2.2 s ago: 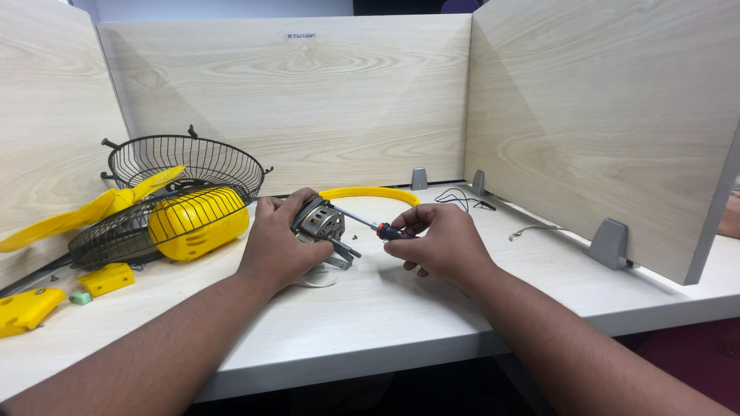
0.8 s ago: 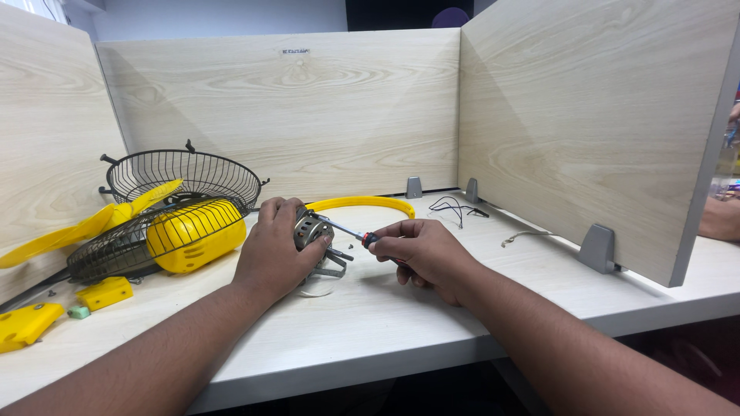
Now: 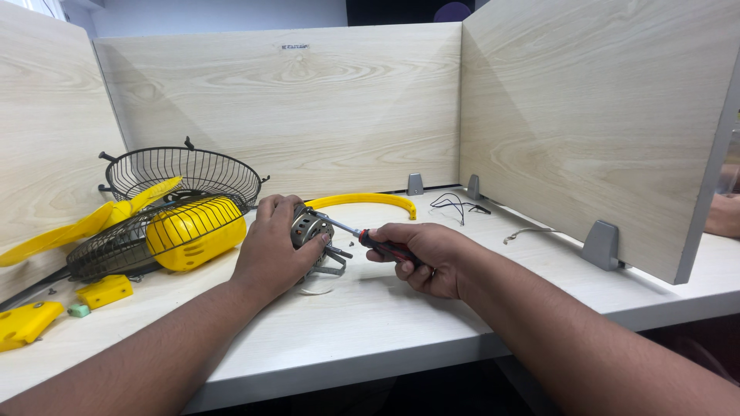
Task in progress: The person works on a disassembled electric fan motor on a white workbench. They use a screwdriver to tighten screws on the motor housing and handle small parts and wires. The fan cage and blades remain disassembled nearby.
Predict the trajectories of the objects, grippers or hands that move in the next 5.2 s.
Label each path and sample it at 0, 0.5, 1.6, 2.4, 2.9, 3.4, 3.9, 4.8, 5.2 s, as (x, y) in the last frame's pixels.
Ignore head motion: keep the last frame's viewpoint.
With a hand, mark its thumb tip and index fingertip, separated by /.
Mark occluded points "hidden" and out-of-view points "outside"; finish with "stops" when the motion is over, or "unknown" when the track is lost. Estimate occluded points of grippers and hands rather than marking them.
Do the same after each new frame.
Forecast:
metal fan motor: (310, 231) (277, 221) (284, 223) (335, 213) (343, 212) (340, 215) (338, 216) (310, 226) (314, 235)
red and black screwdriver: (371, 238) (410, 217) (425, 238) stops
yellow fan blades: (114, 214) (114, 214) (114, 214) (114, 214) (78, 213) (65, 210) (90, 212) stops
black wire fan grille: (157, 235) (157, 235) (157, 235) (157, 235) (143, 231) (129, 230) (150, 230) stops
small yellow plastic block: (105, 291) (105, 291) (105, 291) (105, 291) (93, 286) (77, 265) (97, 272) stops
left hand: (323, 240)/(297, 206) (284, 205)/(259, 197) (251, 192)/(287, 201) (217, 237)/(205, 242) (193, 246)/(193, 252) (167, 249)/(157, 267) (202, 308)/(150, 334) (330, 265)/(292, 211) (332, 272)/(305, 221)
right hand: (375, 230)/(373, 247) (404, 219)/(414, 225) (272, 272)/(298, 183) (308, 239)/(354, 192) (314, 234)/(362, 193) (312, 237)/(362, 196) (309, 240)/(358, 192) (296, 234)/(329, 183) (333, 182)/(341, 188)

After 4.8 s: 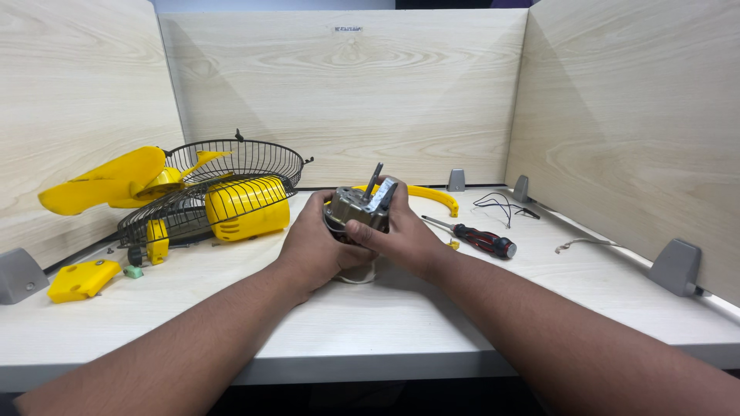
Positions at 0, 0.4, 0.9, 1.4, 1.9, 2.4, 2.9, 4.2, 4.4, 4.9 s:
metal fan motor: (356, 216) (360, 225) (352, 215) (357, 217) (371, 229) (367, 229) (368, 231) (364, 228) (363, 227) (301, 198)
left hand: (375, 257)/(339, 199) (377, 265)/(352, 210) (375, 249)/(343, 195) (378, 257)/(354, 196) (385, 279)/(368, 203) (379, 279)/(360, 201) (383, 281)/(360, 197) (390, 276)/(372, 185) (388, 271)/(366, 198) (332, 222)/(287, 180)
right hand: (343, 223)/(378, 173) (385, 173)/(390, 179) (378, 182)/(369, 159) (385, 204)/(379, 162) (376, 185)/(385, 193) (377, 200)/(380, 201) (372, 205)/(378, 203) (365, 208)/(375, 174) (368, 206)/(374, 175) (420, 218)/(404, 210)

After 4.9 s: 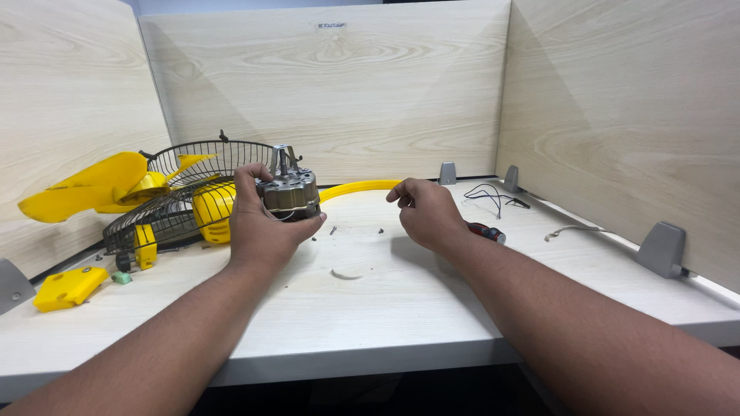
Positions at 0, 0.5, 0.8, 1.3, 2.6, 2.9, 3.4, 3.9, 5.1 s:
metal fan motor: (290, 194) (288, 190) (241, 170) (292, 190) (317, 210) (328, 214) (335, 218) stops
small metal screw: (333, 230) (333, 230) (333, 230) hidden (343, 227) (350, 199) (339, 195) (336, 202) hidden
left hand: (323, 217)/(275, 177) (326, 208)/(272, 173) (283, 181)/(209, 157) (324, 216)/(271, 173) (337, 245)/(301, 180) (336, 248)/(315, 185) (340, 250)/(329, 187) stops
right hand: (412, 210)/(396, 203) (379, 233)/(364, 224) (374, 232)/(358, 230) (330, 250)/(317, 247) (356, 259)/(352, 241) (353, 206)/(366, 190) (344, 195)/(356, 185) (344, 208)/(364, 192) (343, 202)/(353, 187)

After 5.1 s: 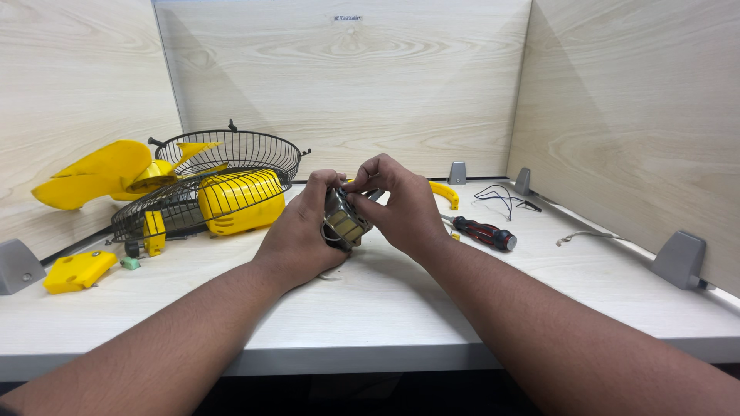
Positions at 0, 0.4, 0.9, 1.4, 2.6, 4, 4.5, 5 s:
left hand: (348, 251)/(339, 182) (352, 254)/(340, 182) (358, 256)/(339, 185) stops
right hand: (351, 198)/(362, 184) (352, 197)/(362, 185) (353, 194)/(363, 168) (348, 197)/(360, 178) (350, 194)/(361, 193) (345, 197)/(355, 194) (348, 191)/(362, 189) (359, 197)/(357, 183)

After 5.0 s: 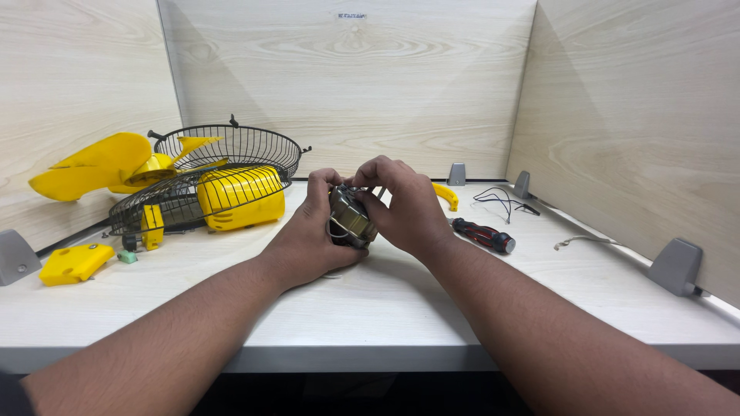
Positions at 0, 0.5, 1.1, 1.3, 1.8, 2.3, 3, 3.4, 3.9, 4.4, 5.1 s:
left hand: (364, 255)/(344, 182) (364, 256)/(345, 182) (362, 254)/(338, 187) (364, 253)/(338, 186) (360, 255)/(338, 188) (330, 190)/(336, 185) (329, 193)/(335, 189) (325, 190)/(330, 187) (324, 193)/(327, 187) (325, 190)/(325, 189) (322, 190)/(321, 181)
right hand: (363, 196)/(362, 182) (364, 194)/(362, 174) (360, 194)/(352, 182) (360, 194)/(350, 183) (360, 194)/(347, 183) (352, 195)/(344, 184) (347, 199)/(343, 186) (340, 192)/(347, 185) (332, 193)/(338, 179) (334, 194)/(343, 185) (334, 196)/(340, 185)

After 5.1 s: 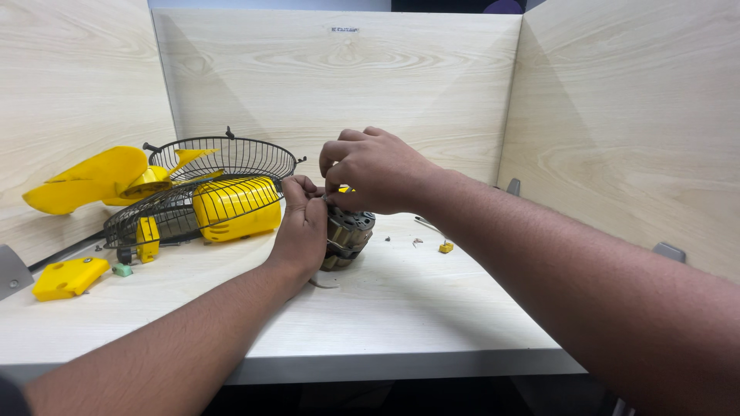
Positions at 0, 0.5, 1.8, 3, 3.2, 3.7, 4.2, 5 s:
red and black screwdriver: (437, 230) (437, 230) (436, 232) (423, 227) (420, 228) (425, 228) (423, 252) (425, 242)
left hand: (317, 200)/(316, 191) (321, 197)/(314, 183) (333, 212)/(326, 189) (333, 212)/(326, 191) (334, 211)/(328, 189) (339, 220)/(337, 192) (340, 221)/(342, 195) (339, 222)/(344, 205)
right hand: (329, 205)/(335, 194) (474, 170)/(480, 169) (440, 236)/(440, 224) (421, 242)/(418, 220) (423, 229)/(428, 224) (427, 240)/(436, 228) (415, 254)/(425, 265) (427, 252)/(439, 251)

